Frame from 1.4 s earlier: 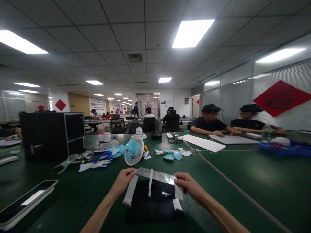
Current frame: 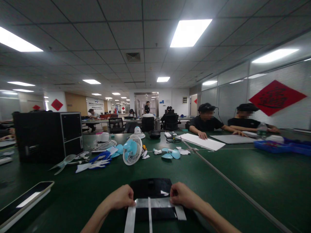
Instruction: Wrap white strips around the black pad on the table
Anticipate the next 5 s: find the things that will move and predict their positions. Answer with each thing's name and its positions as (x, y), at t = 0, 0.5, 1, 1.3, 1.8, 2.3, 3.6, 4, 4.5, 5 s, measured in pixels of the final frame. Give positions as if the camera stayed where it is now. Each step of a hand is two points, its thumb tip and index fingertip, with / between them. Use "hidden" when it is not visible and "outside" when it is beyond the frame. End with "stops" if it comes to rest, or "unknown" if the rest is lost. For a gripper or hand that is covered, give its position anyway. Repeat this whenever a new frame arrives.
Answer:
left hand: (134, 205)/(131, 206) (133, 205)/(131, 206) (138, 206)/(151, 206) (139, 205)/(151, 205) (139, 205)/(150, 206) (141, 204)/(151, 205) (135, 204)/(144, 207) (134, 206)/(137, 207) (131, 207)/(135, 207) (133, 194)/(132, 198)
right hand: (173, 201)/(171, 200) (173, 201)/(171, 199) (173, 203)/(171, 199) (164, 200)/(160, 204) (156, 225)/(148, 219) (159, 231)/(152, 229) (162, 210)/(159, 215) (172, 204)/(168, 207) (176, 205)/(172, 205) (172, 197)/(171, 201)

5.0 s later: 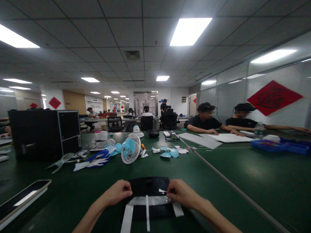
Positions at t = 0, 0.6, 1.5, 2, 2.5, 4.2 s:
glossy black pad: (151, 194) (151, 194) (193, 189) (222, 198) (227, 200) (234, 198)
white E-shaped strip piece: (151, 201) (151, 200) (187, 183) (216, 193) (217, 193) hidden
left hand: (131, 192)/(130, 196) (113, 182)/(114, 180) stops
right hand: (170, 195)/(169, 199) (160, 187)/(155, 182) (195, 174)/(193, 172) (227, 185)/(227, 188) (244, 210)/(249, 217) unknown

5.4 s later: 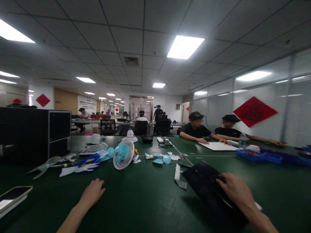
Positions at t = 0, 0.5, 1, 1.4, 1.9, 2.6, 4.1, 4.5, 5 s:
glossy black pad: (211, 193) (149, 208) (143, 208) (139, 208) (140, 207) (141, 205) (142, 203) stops
white E-shaped strip piece: (178, 175) (178, 175) (178, 175) (178, 175) (179, 172) (181, 156) (143, 202) (142, 210) (141, 210)
left hand: (103, 190)/(104, 186) (114, 185)/(114, 182) (131, 207)/(131, 188) (127, 208)/(127, 189) (124, 206)/(125, 188) (126, 203)/(126, 187) (126, 202)/(121, 205) (124, 213)/(120, 214) (123, 211)/(121, 213)
right hand: (217, 179)/(217, 180) (150, 196)/(148, 192) (157, 202)/(156, 186) (158, 195)/(157, 183) (177, 180)/(178, 178) (186, 162)/(184, 162) (163, 199)/(162, 201) (163, 207)/(160, 208) (161, 206)/(159, 207)

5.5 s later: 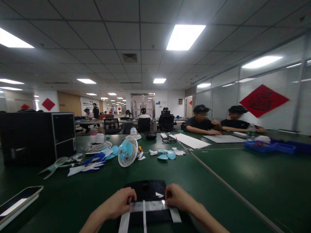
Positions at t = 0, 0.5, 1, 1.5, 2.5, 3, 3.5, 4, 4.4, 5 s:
glossy black pad: (147, 199) (147, 199) (147, 199) (147, 199) (147, 199) (147, 199) (147, 199) (147, 200) (146, 200) (165, 197)
white E-shaped strip piece: (148, 206) (148, 206) (148, 205) (148, 204) (148, 206) (148, 205) (148, 205) (148, 205) (148, 205) (164, 196)
left hand: (130, 208)/(135, 204) (137, 207)/(145, 211) (137, 207)/(144, 210) (137, 207)/(145, 211) (133, 209)/(140, 212) (125, 209)/(133, 212) (126, 209)/(131, 212) (118, 173)/(123, 175) (113, 172)/(116, 176) (112, 172)/(115, 173)
right hand: (169, 204)/(166, 201) (157, 207)/(152, 207) (151, 231)/(145, 226) outside/(144, 231) (165, 219)/(155, 212) (173, 213)/(162, 209) (173, 213)/(166, 209) (161, 192)/(155, 187) (148, 187)/(144, 183) (168, 179)/(166, 179)

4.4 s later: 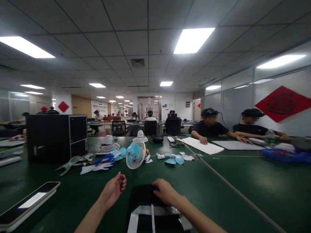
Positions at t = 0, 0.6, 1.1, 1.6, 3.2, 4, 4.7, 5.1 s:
glossy black pad: (155, 205) (175, 203) (233, 214) (237, 215) (246, 211) (246, 211) (233, 209) (234, 212)
white E-shaped strip piece: (156, 210) (173, 203) (225, 207) (229, 206) (227, 203) (198, 168) (192, 177) (192, 177)
left hand: (122, 174)/(125, 178) (121, 174)/(124, 175) (124, 176)/(127, 178) (127, 178)/(128, 181) (130, 179)/(131, 183) stops
right hand: (156, 192)/(152, 187) (177, 185)/(174, 184) (235, 195)/(234, 199) (241, 196)/(242, 201) (254, 229)/(250, 223) (204, 176)/(200, 175) (235, 191)/(238, 195) (234, 179)/(237, 186)

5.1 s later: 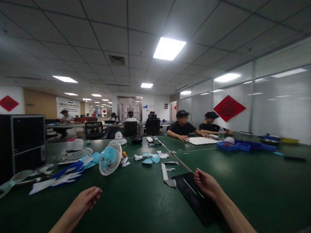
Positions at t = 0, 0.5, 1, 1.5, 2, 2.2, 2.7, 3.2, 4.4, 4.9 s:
glossy black pad: (196, 197) (196, 196) (200, 183) (154, 206) (125, 215) (128, 215) (131, 213) stops
white E-shaped strip piece: (165, 173) (165, 173) (165, 173) (165, 173) (165, 173) (165, 173) (164, 172) (170, 168) (136, 181) (132, 188)
left hand: (101, 188)/(102, 193) (101, 188)/(102, 193) (101, 188)/(102, 193) (105, 189)/(105, 194) (116, 207)/(117, 192) (117, 211)/(117, 193) (116, 210)/(116, 191) (116, 208)/(115, 191) (102, 179)/(109, 189) (108, 183)/(112, 182)
right hand: (196, 169)/(199, 174) (200, 180)/(201, 182) (209, 174)/(211, 175) (159, 187)/(157, 188) (130, 199)/(127, 195) (142, 187)/(140, 181) (164, 182)/(166, 179) (176, 173)/(174, 175) (153, 186)/(151, 189) (151, 192)/(148, 195)

